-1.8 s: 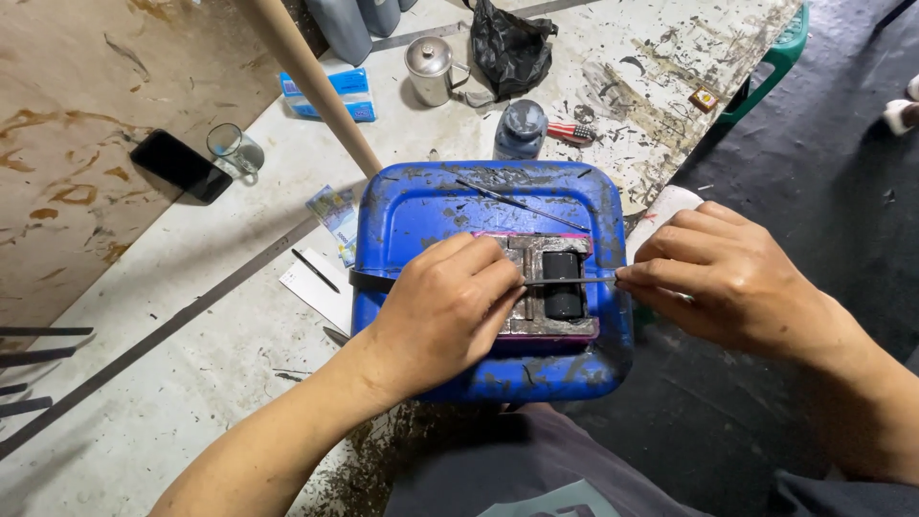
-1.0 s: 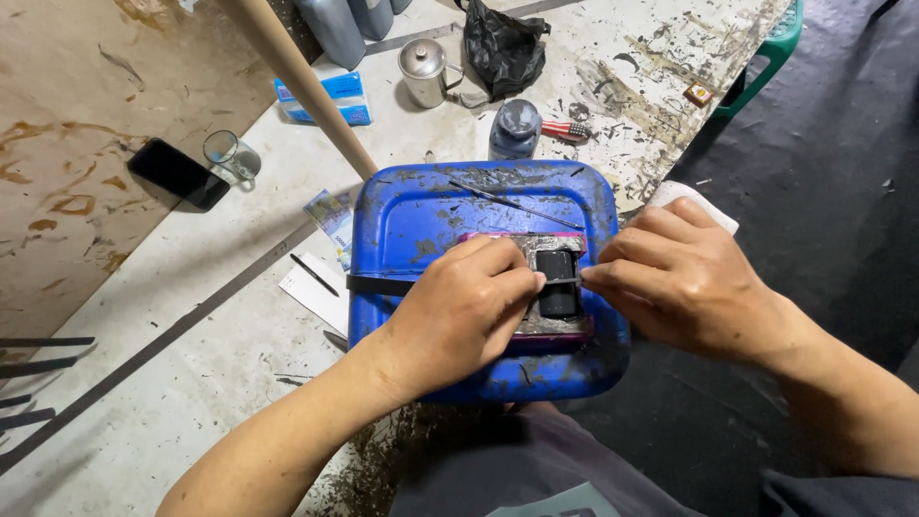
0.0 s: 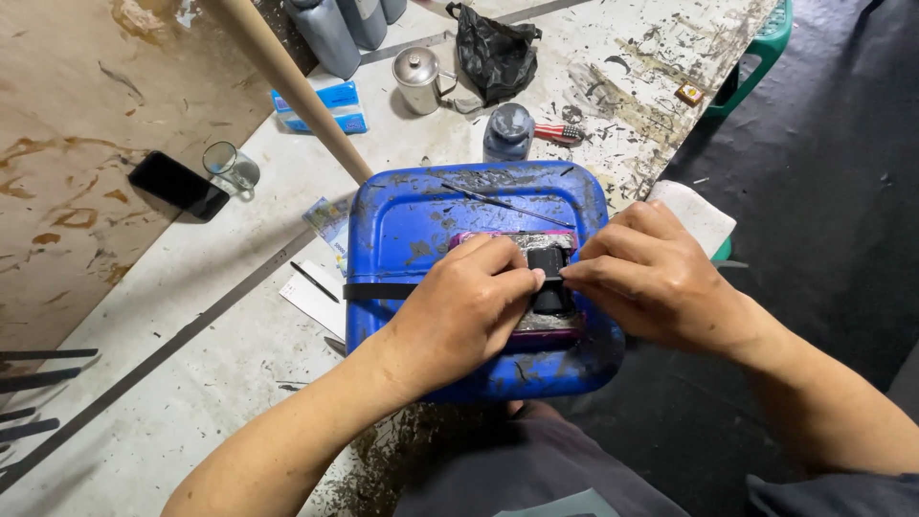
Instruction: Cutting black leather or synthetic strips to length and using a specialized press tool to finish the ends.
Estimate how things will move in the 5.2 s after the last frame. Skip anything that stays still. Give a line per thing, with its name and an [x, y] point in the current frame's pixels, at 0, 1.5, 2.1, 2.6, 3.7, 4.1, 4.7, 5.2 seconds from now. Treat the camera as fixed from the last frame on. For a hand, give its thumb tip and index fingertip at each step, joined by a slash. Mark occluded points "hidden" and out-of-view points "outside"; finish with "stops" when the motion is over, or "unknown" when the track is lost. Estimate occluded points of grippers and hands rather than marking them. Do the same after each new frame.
long black leather strip: [553, 279] [557, 280] [571, 280] [572, 278] [551, 280] [552, 285] [554, 283] [563, 284]
right hand: [573, 282]/[568, 276] [582, 286]/[580, 274] [620, 285]/[620, 278] [624, 286]/[621, 278] [563, 283]/[566, 275] [570, 295]/[568, 275] [577, 286]/[587, 279] [599, 288]/[604, 282]

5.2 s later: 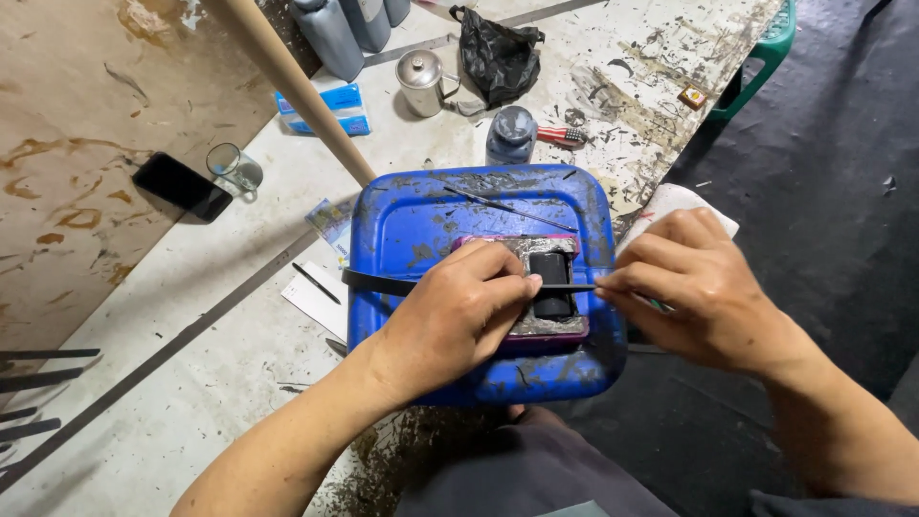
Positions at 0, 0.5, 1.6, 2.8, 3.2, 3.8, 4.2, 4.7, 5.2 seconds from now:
long black leather strip: [566, 287] [573, 286] [552, 286] [565, 286] [566, 285] [555, 285] [554, 285] [567, 287] [585, 288]
left hand: [533, 293]/[534, 292] [530, 294]/[537, 291] [534, 294]/[540, 291] [535, 294]/[538, 289] [536, 292]/[533, 294] [535, 294]/[538, 289] [534, 292]/[537, 291] [533, 295]/[540, 287] [544, 301]/[562, 285]
right hand: [601, 291]/[607, 285] [615, 290]/[629, 288] [564, 290]/[570, 281] [592, 294]/[594, 281] [587, 287]/[594, 281] [571, 292]/[578, 284] [563, 289]/[573, 280] [596, 285]/[604, 284] [601, 287]/[612, 285]

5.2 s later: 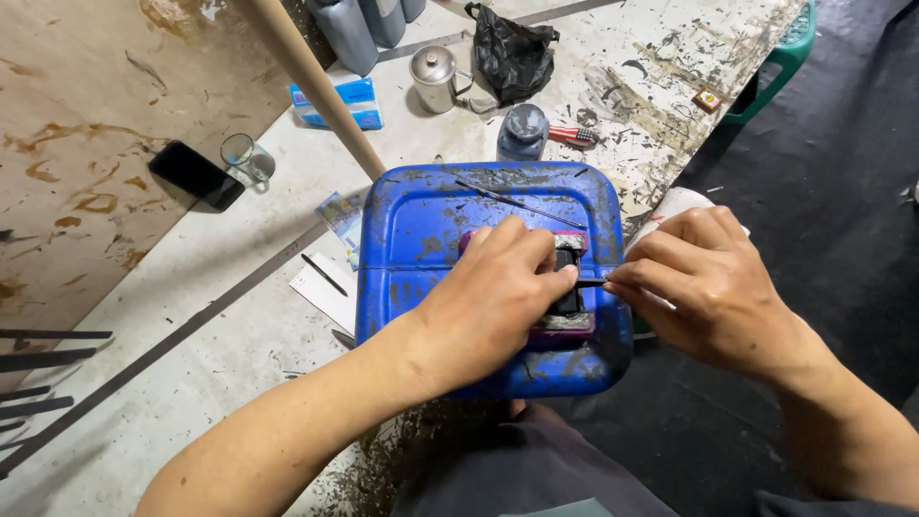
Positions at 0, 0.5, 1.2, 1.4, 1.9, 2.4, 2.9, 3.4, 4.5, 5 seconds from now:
long black leather strip: [590, 283] [637, 279] [663, 276] [667, 277] [661, 272] [652, 274] [650, 274] [696, 327] outside outside
left hand: [549, 295]/[568, 279] [582, 307]/[585, 291] [590, 267]/[607, 276] [620, 270]/[607, 278] [618, 277]/[624, 275] [614, 280]/[616, 274] [610, 280]/[613, 274] [619, 359]/[644, 338] outside outside
right hand: [607, 281]/[618, 280] [647, 279]/[666, 281] [693, 275]/[713, 285] [704, 271]/[719, 283] [714, 249]/[740, 286] [702, 250]/[740, 299] [691, 255]/[728, 304] [751, 346]/[784, 370] [654, 516]/outside [612, 511]/outside

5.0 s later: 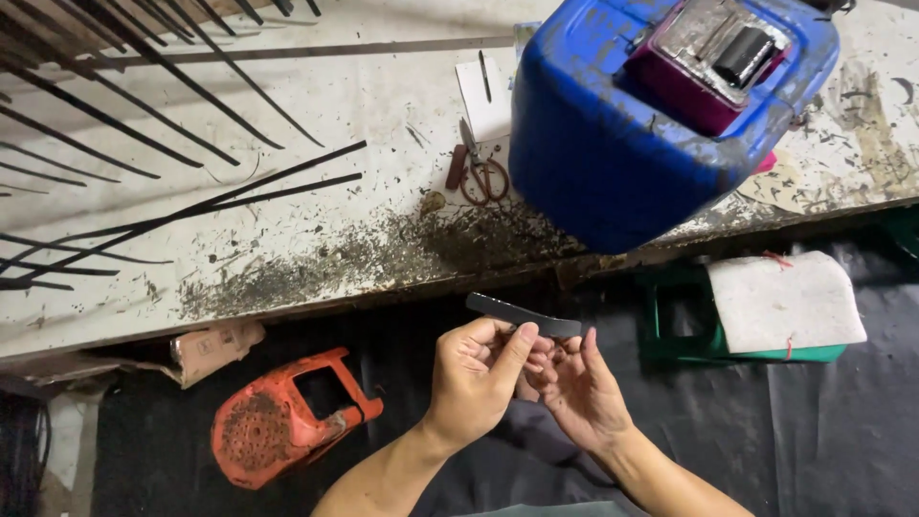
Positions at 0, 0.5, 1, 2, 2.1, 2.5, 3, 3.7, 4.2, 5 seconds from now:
long black leather strip: [540, 320] [456, 368] [427, 392] [413, 402] [411, 403] [404, 412] [390, 421] [379, 429] [365, 437] [392, 419]
left hand: [535, 330]/[542, 343] [433, 388]/[441, 399] [392, 411]/[406, 424] [392, 423]/[402, 432] [386, 426]/[394, 440] [376, 436]/[391, 452] [354, 451]/[370, 469] [345, 465]/[357, 470] [342, 466]/[350, 478] [374, 460]/[386, 460]
right hand: [590, 329]/[570, 346] [510, 364]/[507, 379] [494, 374]/[494, 388] [437, 400]/[447, 407] [446, 393]/[454, 398] [437, 400]/[444, 407] [428, 400]/[436, 410] [419, 405]/[425, 416] [391, 428]/[396, 438] [403, 417]/[410, 422]

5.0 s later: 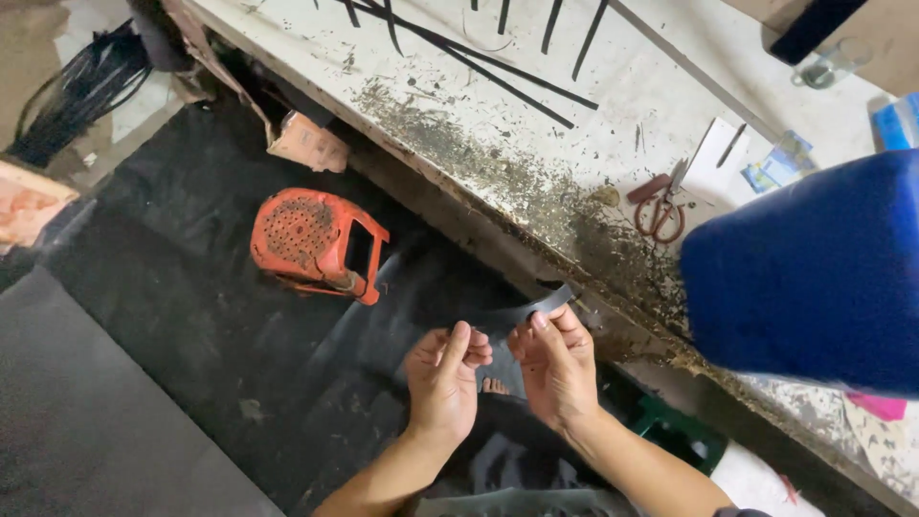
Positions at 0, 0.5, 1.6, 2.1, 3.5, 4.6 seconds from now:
long black leather strip: [514, 313] [520, 363] outside outside outside outside
left hand: [464, 328]/[471, 336] [468, 398]/[470, 408] outside outside outside outside
right hand: [537, 318]/[536, 327] [564, 340]/[567, 352] outside outside outside outside

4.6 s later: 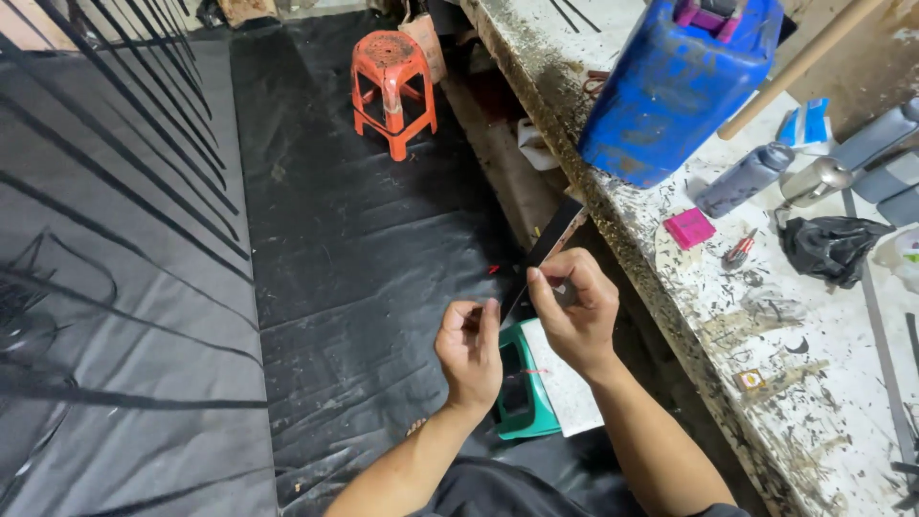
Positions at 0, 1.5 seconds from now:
long black leather strip: [543, 251] outside
left hand: [494, 301]/[495, 315] outside
right hand: [532, 267]/[534, 271] outside

